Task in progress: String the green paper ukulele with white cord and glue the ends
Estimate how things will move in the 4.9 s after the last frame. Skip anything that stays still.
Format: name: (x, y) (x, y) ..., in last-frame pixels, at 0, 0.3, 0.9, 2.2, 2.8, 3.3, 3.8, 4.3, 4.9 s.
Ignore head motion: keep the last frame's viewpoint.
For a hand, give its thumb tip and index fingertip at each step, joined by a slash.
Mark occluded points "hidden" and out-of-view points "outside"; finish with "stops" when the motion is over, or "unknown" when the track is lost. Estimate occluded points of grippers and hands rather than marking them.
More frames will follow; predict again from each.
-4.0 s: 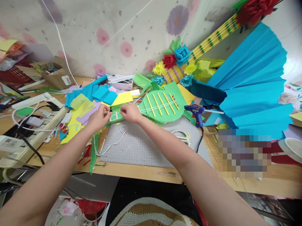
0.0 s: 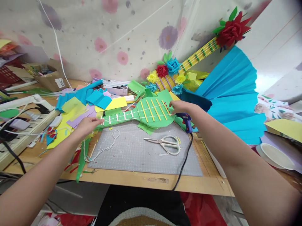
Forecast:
white cord: (111, 126) (110, 126) (111, 125) (108, 125) (108, 128) (105, 138) (104, 139) (113, 130) (134, 128)
small white paper stick: hidden hidden hidden hidden hidden hidden hidden (111, 116) (133, 122)
left hand: (107, 120)/(101, 124) (106, 121)/(101, 125) (106, 121)/(101, 125) (102, 123)/(95, 127) (101, 123)/(96, 128) (99, 125)/(94, 127) (99, 125)/(94, 128) (114, 119)/(110, 122) (135, 124)/(132, 127)
right hand: (171, 114)/(169, 108) (171, 113)/(169, 109) (172, 113)/(169, 110) (130, 114)/(126, 114) (112, 121)/(110, 119) (96, 129)/(97, 118) (99, 129)/(95, 114) (116, 119)/(114, 117) (135, 125)/(134, 121)

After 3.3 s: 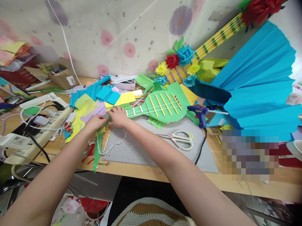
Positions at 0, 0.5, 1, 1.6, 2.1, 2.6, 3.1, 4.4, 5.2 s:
white cord: (116, 133) (115, 134) (123, 125) (144, 123) (147, 123) (147, 125) (142, 120) (143, 120) (140, 121)
small white paper stick: hidden hidden (121, 112) (143, 117) (144, 120) (144, 120) (142, 117) (141, 118) (142, 121)
left hand: (110, 120)/(104, 123) (109, 120)/(105, 123) (124, 114)/(120, 117) (145, 119)/(141, 122) (146, 121)/(143, 122) (148, 120)/(144, 122) (146, 118)/(142, 119) (144, 120)/(141, 121) (140, 121)/(136, 124)
right hand: (107, 125)/(107, 114) (110, 124)/(105, 110) (126, 114)/(123, 112) (145, 120)/(143, 116) (145, 119)/(143, 115) (147, 119)/(143, 114) (142, 123)/(143, 116) (141, 125)/(142, 118) (144, 120)/(143, 122)

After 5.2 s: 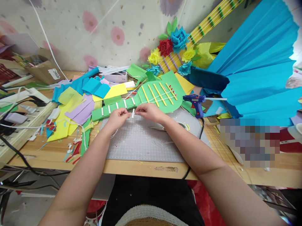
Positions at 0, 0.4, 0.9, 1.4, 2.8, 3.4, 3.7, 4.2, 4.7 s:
white cord: (132, 114) (131, 113) (134, 113) (135, 113) (132, 110) (132, 112) (133, 112) (136, 118) (138, 117)
left hand: (131, 114)/(127, 117) (130, 114)/(125, 117) (134, 109)/(130, 113) (136, 116)/(133, 118) (134, 114)/(130, 115) (133, 113)/(129, 113) (134, 114)/(129, 113) (136, 117)/(131, 116) (136, 115)/(130, 114)
right hand: (136, 113)/(135, 115) (138, 112)/(135, 115) (136, 114)/(136, 116) (135, 112)/(143, 112) (138, 114)/(134, 112) (137, 115)/(134, 116) (139, 117)/(137, 117) (135, 115)/(131, 109) (133, 114)/(136, 110)

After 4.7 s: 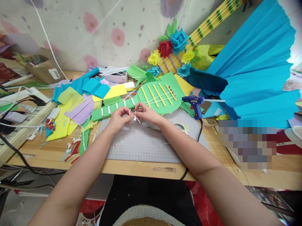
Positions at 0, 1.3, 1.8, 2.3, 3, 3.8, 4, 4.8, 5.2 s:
right hand: (132, 114)/(136, 110) (135, 113)/(135, 112) (136, 113)/(136, 110) (135, 113)/(136, 111) (139, 117)/(137, 112) (138, 106)/(145, 107) (137, 108)/(145, 109) (132, 109)/(139, 112) (133, 109)/(138, 113)

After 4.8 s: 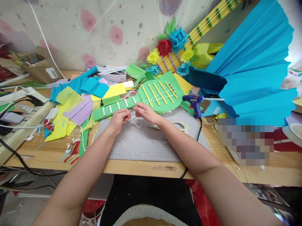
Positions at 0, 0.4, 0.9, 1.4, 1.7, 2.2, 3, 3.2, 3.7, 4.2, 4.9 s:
white cord: (136, 121) (135, 121) (138, 122) (136, 121) (136, 121) (136, 118) (136, 120) (136, 119) (136, 119) (136, 119) (132, 115)
left hand: (133, 112)/(128, 117) (133, 110)/(129, 115) (136, 112)/(133, 118) (133, 117)/(131, 113) (135, 114)/(135, 111) (135, 116)/(132, 116) (134, 115)/(129, 110) (132, 116)/(128, 109) (132, 118)/(127, 109) (135, 113)/(126, 107) (122, 113)/(117, 103)
right hand: (132, 108)/(139, 111) (133, 108)/(138, 112) (130, 107)/(133, 112) (134, 106)/(136, 111) (133, 109)/(136, 113) (134, 111)/(134, 108) (135, 113)/(133, 112) (133, 114)/(134, 114) (133, 114)/(135, 115) (133, 113)/(135, 115) (138, 111)/(146, 112)

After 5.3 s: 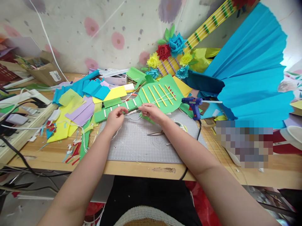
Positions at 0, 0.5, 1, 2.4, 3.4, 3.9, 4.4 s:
white cord: (133, 117) (135, 118) (136, 117) (138, 116) (135, 117) (138, 117) (139, 121)
small white paper stick: (133, 112) (135, 116) (137, 118) (137, 116) (133, 116) (134, 118) (135, 120)
white-handled scissors: (171, 131) (171, 131) (171, 131) (171, 131) (172, 138) (155, 118) (156, 122)
left hand: (123, 117)/(127, 112) (124, 119)/(131, 120) (126, 120)/(132, 123) (139, 116)/(138, 116) (136, 116)/(132, 114) (139, 121)/(136, 119) (139, 123)/(137, 121)
right hand: (138, 108)/(146, 111) (136, 106)/(145, 109) (138, 105)/(144, 109) (137, 105)/(141, 109) (178, 131)/(172, 127) (156, 119)/(159, 115) (159, 121)/(162, 119)

